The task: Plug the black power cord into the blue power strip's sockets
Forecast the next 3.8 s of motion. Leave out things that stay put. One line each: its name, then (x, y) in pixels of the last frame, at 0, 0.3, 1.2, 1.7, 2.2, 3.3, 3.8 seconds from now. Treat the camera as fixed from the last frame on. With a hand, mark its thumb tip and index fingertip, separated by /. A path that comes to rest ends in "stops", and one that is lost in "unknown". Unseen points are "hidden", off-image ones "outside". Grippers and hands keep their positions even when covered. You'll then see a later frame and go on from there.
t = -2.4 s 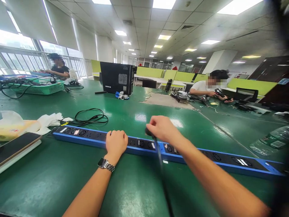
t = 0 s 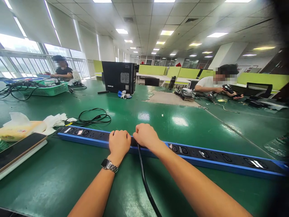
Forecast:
black power cord with plug: (143, 175) (138, 178) (210, 175) (228, 187) (226, 177) (186, 177) (184, 180)
right hand: (138, 134)/(137, 136) (138, 133)/(137, 134) (184, 133)/(188, 138) (197, 144)/(204, 149) (189, 133)/(195, 140) (165, 134)/(167, 138) (170, 135)/(172, 139)

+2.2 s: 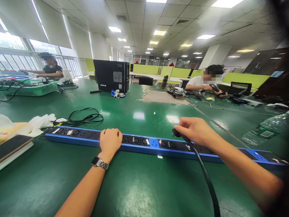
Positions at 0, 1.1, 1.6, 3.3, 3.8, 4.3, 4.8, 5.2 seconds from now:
black power cord with plug: (202, 165) (169, 169) (168, 172) (126, 172) (126, 188) (130, 190) (139, 178) (139, 164)
left hand: (119, 132)/(119, 136) (119, 132)/(119, 137) (119, 132)/(119, 137) (119, 132)/(119, 132) (119, 131)/(119, 136) (120, 137)/(124, 131) (130, 140)/(129, 132) (131, 140)/(130, 134)
right hand: (173, 128)/(179, 134) (152, 131)/(154, 134) (158, 131)/(159, 135) (126, 133)/(126, 134) (132, 179)/(129, 174) unknown

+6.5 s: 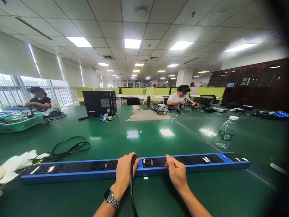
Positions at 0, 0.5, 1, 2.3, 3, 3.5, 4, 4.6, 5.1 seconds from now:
black power cord with plug: (131, 184) (135, 189) (139, 192) (139, 189) (139, 188) (154, 176) (180, 181) (177, 184) (174, 185)
left hand: (138, 158)/(137, 156) (139, 162)/(138, 155) (138, 165)/(142, 157) (135, 166)/(137, 161) (135, 166)/(137, 162) (140, 163)/(137, 162) stops
right hand: (167, 156)/(168, 168) (166, 156)/(167, 168) (164, 156)/(166, 169) (136, 159)/(139, 163) (136, 159)/(138, 162) (150, 129)/(150, 138) (163, 148)/(164, 151) (163, 155)/(163, 158) (163, 155)/(163, 158)

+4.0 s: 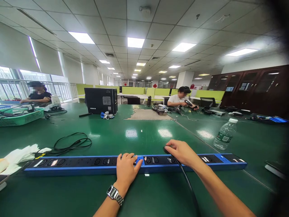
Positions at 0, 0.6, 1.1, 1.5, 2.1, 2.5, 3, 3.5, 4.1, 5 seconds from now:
black power cord with plug: (185, 176) (180, 181) (177, 181) (176, 181) (179, 181) (183, 183) (182, 185) (182, 188) (193, 189) (191, 189)
left hand: (141, 160)/(139, 158) (140, 160)/(139, 158) (140, 159)/(139, 158) (140, 160)/(139, 158) (140, 164)/(139, 158) (139, 167)/(139, 158) (140, 167)/(139, 155) (141, 168)/(139, 154) (152, 174)/(147, 161) (156, 176)/(153, 158)
right hand: (166, 146)/(166, 150) (165, 154)/(165, 156) (165, 153)/(164, 156) (166, 153)/(165, 156) (165, 154)/(165, 155) (167, 155)/(165, 154) (166, 157)/(164, 155) (164, 157)/(162, 155) (175, 156)/(171, 158) (175, 154)/(171, 157)

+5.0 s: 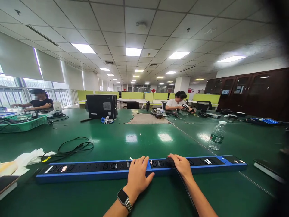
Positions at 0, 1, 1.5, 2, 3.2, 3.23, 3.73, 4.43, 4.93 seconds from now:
black power cord with plug: (185, 185) (117, 200) (110, 200) (115, 199) (155, 199) (155, 199) (155, 199) (179, 194) (192, 195)
left hand: (153, 174)/(150, 158) (115, 151)/(115, 149) (121, 165)/(123, 161) (123, 162)/(123, 156) (146, 167)/(149, 158) (146, 167)/(149, 158) (145, 167)/(148, 158) (168, 160)/(168, 156) (171, 163)/(172, 157)
right hand: (170, 154)/(167, 158) (183, 157)/(179, 158) stops

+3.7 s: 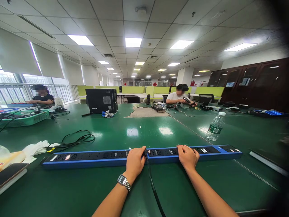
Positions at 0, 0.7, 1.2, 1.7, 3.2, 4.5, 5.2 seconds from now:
black power cord with plug: (151, 182) (174, 177) (186, 178) (185, 179) (102, 185) (131, 181) (148, 182)
left hand: (143, 155)/(146, 147) (165, 148)/(165, 145) (168, 151)/(169, 146) (167, 152)/(167, 148) (119, 149)/(119, 146) (141, 148)/(141, 145) (145, 153)/(146, 147)

